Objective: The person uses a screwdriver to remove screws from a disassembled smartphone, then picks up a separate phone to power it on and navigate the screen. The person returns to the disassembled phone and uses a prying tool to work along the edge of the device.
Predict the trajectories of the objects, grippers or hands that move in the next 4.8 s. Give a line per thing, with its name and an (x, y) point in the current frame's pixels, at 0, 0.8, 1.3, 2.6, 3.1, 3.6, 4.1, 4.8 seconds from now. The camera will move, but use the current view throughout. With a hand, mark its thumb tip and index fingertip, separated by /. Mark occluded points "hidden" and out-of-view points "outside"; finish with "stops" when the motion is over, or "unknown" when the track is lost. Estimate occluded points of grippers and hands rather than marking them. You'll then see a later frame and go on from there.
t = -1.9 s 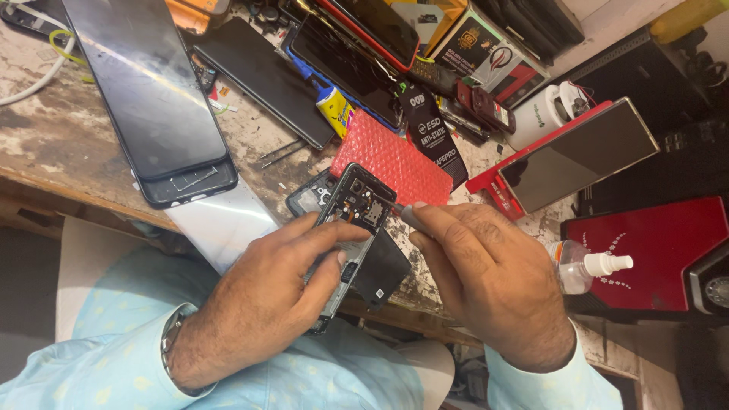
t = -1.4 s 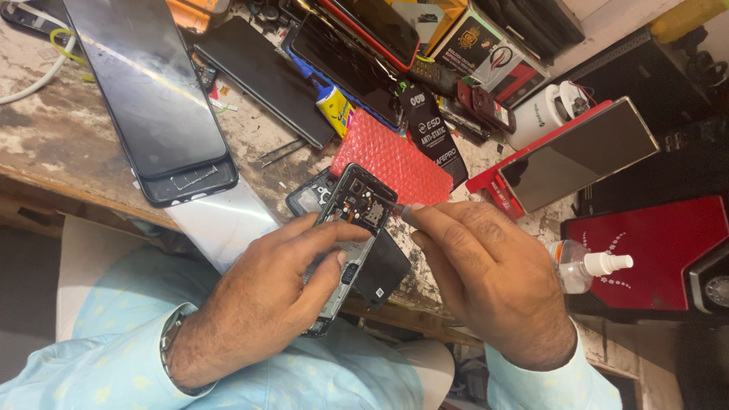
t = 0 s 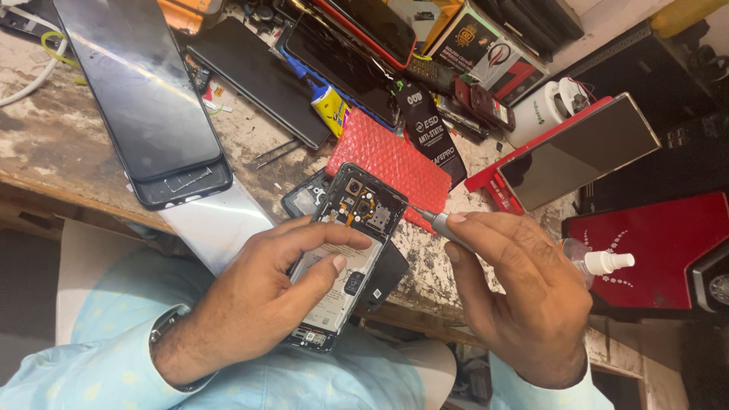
smartphone with exposed internals: (342, 257) (338, 254) (338, 253) (329, 251) (301, 249) (173, 274) (204, 225) (283, 242)
silver precision screwdriver: (452, 230) (399, 228) (397, 230) (372, 228) (403, 148) (285, 127) (341, 175) (354, 264)
left hand: (341, 262)/(363, 245) (332, 269)/(357, 241) (333, 269)/(358, 240) (332, 270)/(356, 229) (293, 266)/(317, 234) (172, 284)/(194, 263) (214, 228)/(227, 202) (287, 246)/(298, 238)
right hand: (450, 238)/(461, 217) (400, 239)/(404, 218) (394, 247)/(408, 211) (376, 250)/(370, 216) (403, 147)/(416, 126) (267, 134)/(269, 118) (332, 193)/(335, 157) (358, 278)/(375, 267)

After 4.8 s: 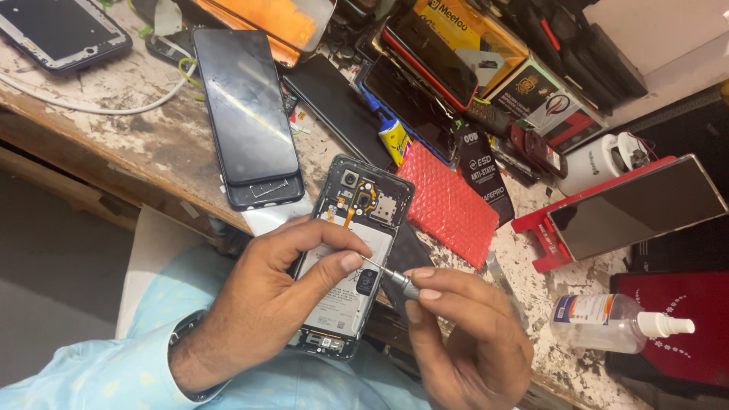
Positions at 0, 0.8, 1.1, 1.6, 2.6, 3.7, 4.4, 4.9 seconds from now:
smartphone with exposed internals: (349, 257) (348, 263) (348, 266) (377, 280) (379, 284) (378, 288) (373, 298) (368, 295)
silver precision screwdriver: (411, 288) (405, 296) (405, 300) (477, 247) (462, 266) (459, 264) (462, 261) (537, 306)
left hand: (353, 262)/(361, 256) (350, 273)/(358, 263) (351, 274)/(359, 268) (372, 308)/(383, 297) (373, 318)/(388, 300) (374, 315)/(387, 303) (374, 309)/(380, 303) (371, 292)/(378, 296)
right hand: (411, 302)/(433, 294) (405, 307)/(428, 298) (406, 312)/(430, 304) (450, 242)/(453, 214) (427, 251)/(431, 242) (421, 250)/(430, 237) (442, 232)/(431, 222) (595, 264)/(558, 251)

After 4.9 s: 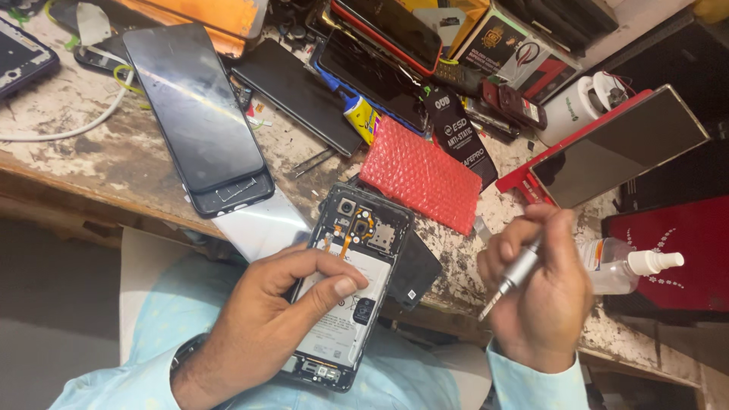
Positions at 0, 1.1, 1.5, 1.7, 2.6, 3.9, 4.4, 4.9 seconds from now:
silver precision screwdriver: (519, 270) (419, 289) (415, 292) (406, 298) (402, 288) (447, 263) (438, 261) (442, 258)
left hand: (346, 284)/(356, 286) (336, 258)/(356, 276) (340, 261)/(355, 277) (343, 268)/(356, 282) (336, 250)/(356, 267) (347, 294)/(374, 272) stops
right hand: (572, 218)/(533, 211) (418, 296)/(462, 294) (414, 303)/(455, 294) (403, 311)/(443, 303) (399, 304)/(441, 303) (440, 273)/(474, 267) (439, 277)/(449, 272) (439, 275)/(455, 235)

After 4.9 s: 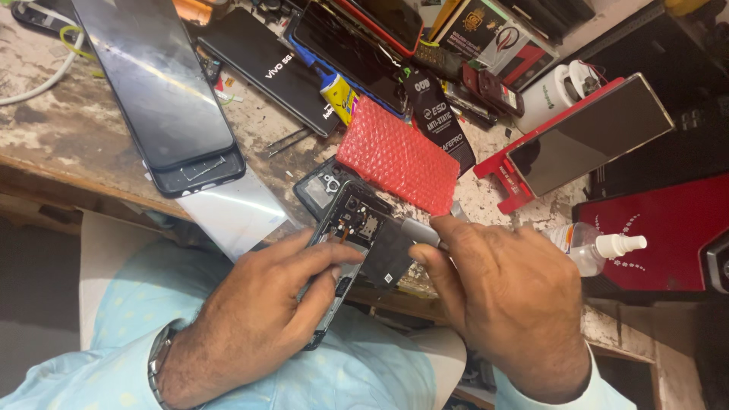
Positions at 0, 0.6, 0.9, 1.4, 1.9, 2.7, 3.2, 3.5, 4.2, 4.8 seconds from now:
smartphone with exposed internals: (335, 264) (336, 262) (336, 261) (336, 257) (333, 254) (339, 260) (342, 260) (337, 246) (279, 212) (416, 127)
silver precision screwdriver: (426, 236) (424, 237) (426, 236) (424, 224) (426, 225) (428, 230) (414, 225) (534, 220) (501, 228) (501, 228)
dark phone back cover: (376, 243) (376, 243) (376, 243) (376, 243) (376, 243) (376, 243) (376, 243) (376, 243) (391, 219) (449, 259)
left hand: (329, 280)/(353, 256) (327, 279)/(353, 254) (328, 278)/(353, 254) (329, 276)/(353, 253) (325, 272)/(350, 250) (332, 277)/(356, 252) (337, 277)/(364, 254) (331, 261)/(346, 233) (286, 201)/(311, 158) (436, 145)/(450, 94)
right hand: (422, 253)/(439, 212) (428, 256)/(443, 224) (424, 249)/(438, 214) (420, 249)/(439, 216) (427, 245)/(444, 209) (422, 243)/(443, 214) (414, 242)/(429, 219) (521, 209)/(546, 210) (388, 263)/(421, 202) (446, 304)/(463, 253)

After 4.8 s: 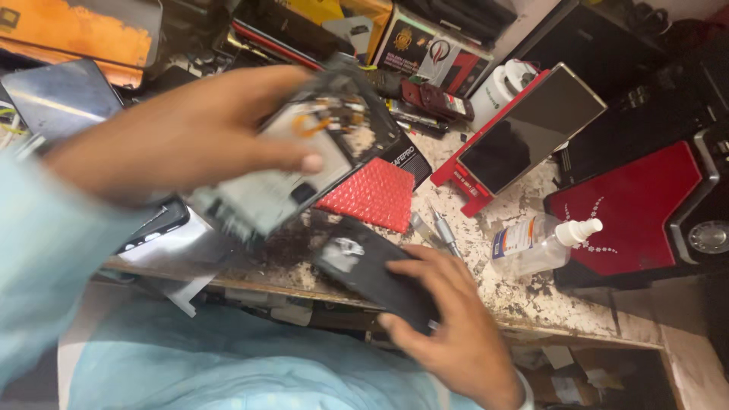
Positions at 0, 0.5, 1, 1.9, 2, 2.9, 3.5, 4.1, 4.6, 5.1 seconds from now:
smartphone with exposed internals: (296, 154) (343, 171) (336, 170) (336, 170) (336, 170) (336, 170) (336, 170) (358, 181) (333, 141) (261, 231)
dark phone back cover: (378, 274) (452, 288) (360, 255) (350, 278) (348, 282) (319, 280) (341, 281) (471, 290) (452, 226) (352, 197)
left hand: (317, 168)/(337, 115) (348, 186)/(370, 152) (341, 257)/(355, 229) (317, 285)/(339, 265) (317, 286)/(339, 264) (294, 323)/(327, 202) (343, 350)/(353, 245) (338, 221)/(348, 157) (337, 142)/(335, 122) (156, 158)/(284, 169)
right hand: (386, 321)/(398, 265) (450, 338)/(475, 289) (364, 313)/(428, 240) (390, 301)/(404, 261) (389, 297)/(398, 263) (358, 342)/(343, 346) (330, 356)/(362, 307) (458, 337)/(479, 284) (433, 262)/(459, 221) (346, 248)/(361, 196)

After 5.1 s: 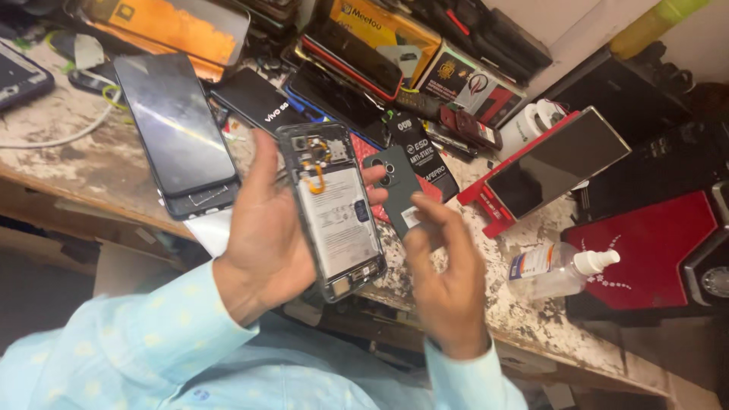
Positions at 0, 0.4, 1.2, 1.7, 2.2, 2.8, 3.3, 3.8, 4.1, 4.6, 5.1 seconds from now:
smartphone with exposed internals: (331, 212) (365, 207) (354, 213) (347, 213) (350, 223) (358, 208) (365, 216) (379, 218) (377, 224) (373, 216) (368, 217)
dark phone back cover: (402, 196) (416, 208) stops
left hand: (256, 139)/(355, 162) (334, 159)/(361, 165) (306, 166)/(353, 154) (297, 183)/(364, 186) (308, 190)/(374, 194) (317, 171)/(389, 185) (322, 180)/(381, 179) (335, 180)/(400, 188) (336, 176)/(400, 181) (326, 176)/(391, 182) (318, 180)/(387, 191)
right hand: (395, 239)/(411, 196) (400, 252)/(399, 205) (394, 252)/(398, 201) (397, 259)/(401, 214) (371, 280)/(379, 223) (364, 328)/(374, 264) (344, 293)/(363, 240) (431, 288)/(424, 258) (437, 289)/(432, 259) (414, 295)/(418, 261) (389, 307)/(372, 278)

